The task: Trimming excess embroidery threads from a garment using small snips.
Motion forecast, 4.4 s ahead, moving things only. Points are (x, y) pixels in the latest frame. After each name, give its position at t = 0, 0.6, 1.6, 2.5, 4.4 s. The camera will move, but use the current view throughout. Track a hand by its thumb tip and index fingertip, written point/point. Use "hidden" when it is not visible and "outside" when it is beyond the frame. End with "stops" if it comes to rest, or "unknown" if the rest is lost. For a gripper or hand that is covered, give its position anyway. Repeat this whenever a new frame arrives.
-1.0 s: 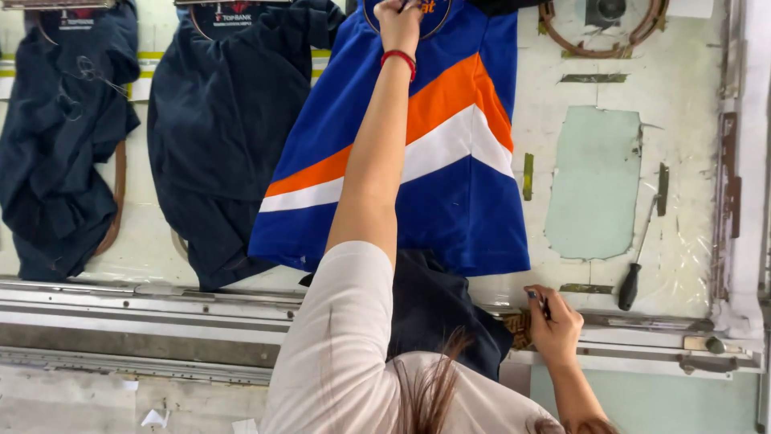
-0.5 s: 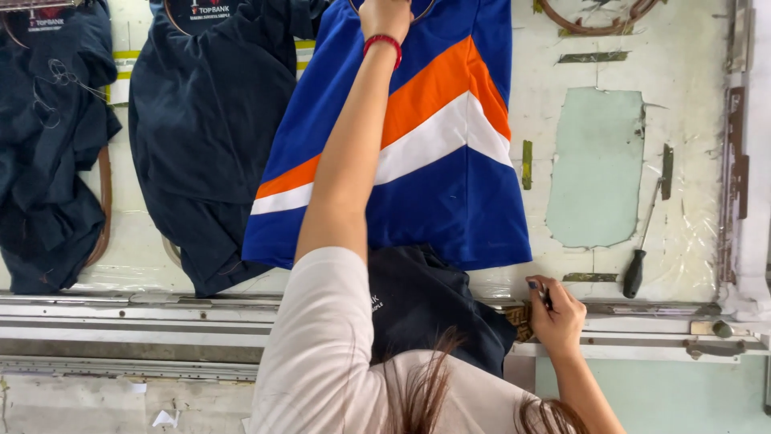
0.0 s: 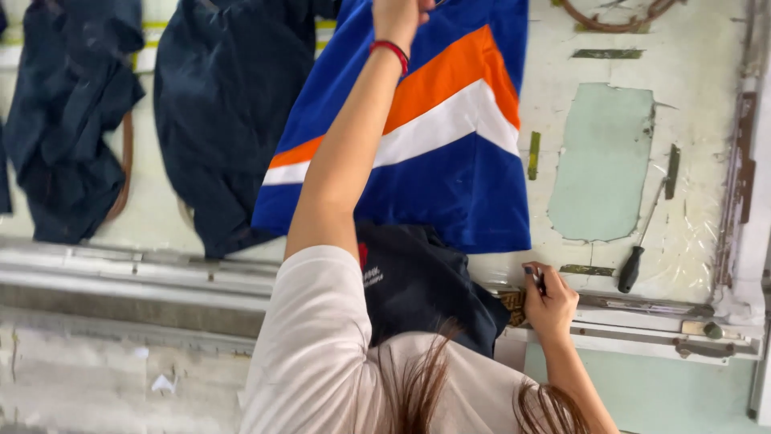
small dark thread snips: (537, 281) (552, 227) outside outside hidden
left hand: outside (260, 264)/(266, 257) outside outside outside
right hand: (532, 268)/(527, 265) (533, 212)/(521, 216) outside outside outside

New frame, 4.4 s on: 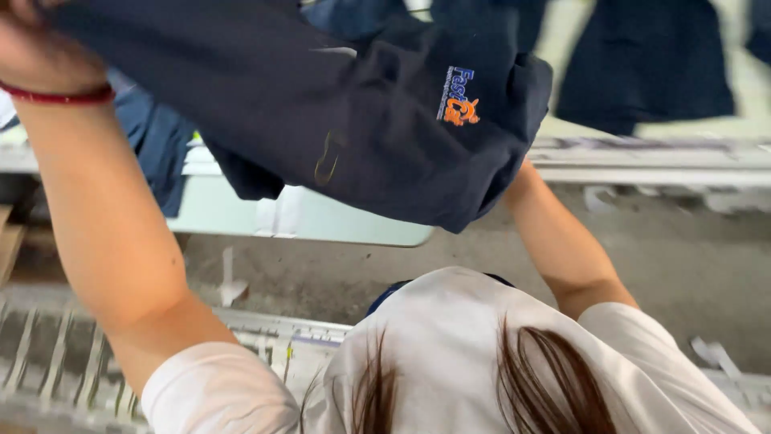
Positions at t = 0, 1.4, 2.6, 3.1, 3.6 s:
navy shirt with FastCat logo: (355, 115) outside outside stops
left hand: (115, 27)/(107, 42) outside unknown
right hand: (478, 151)/(457, 161) outside unknown

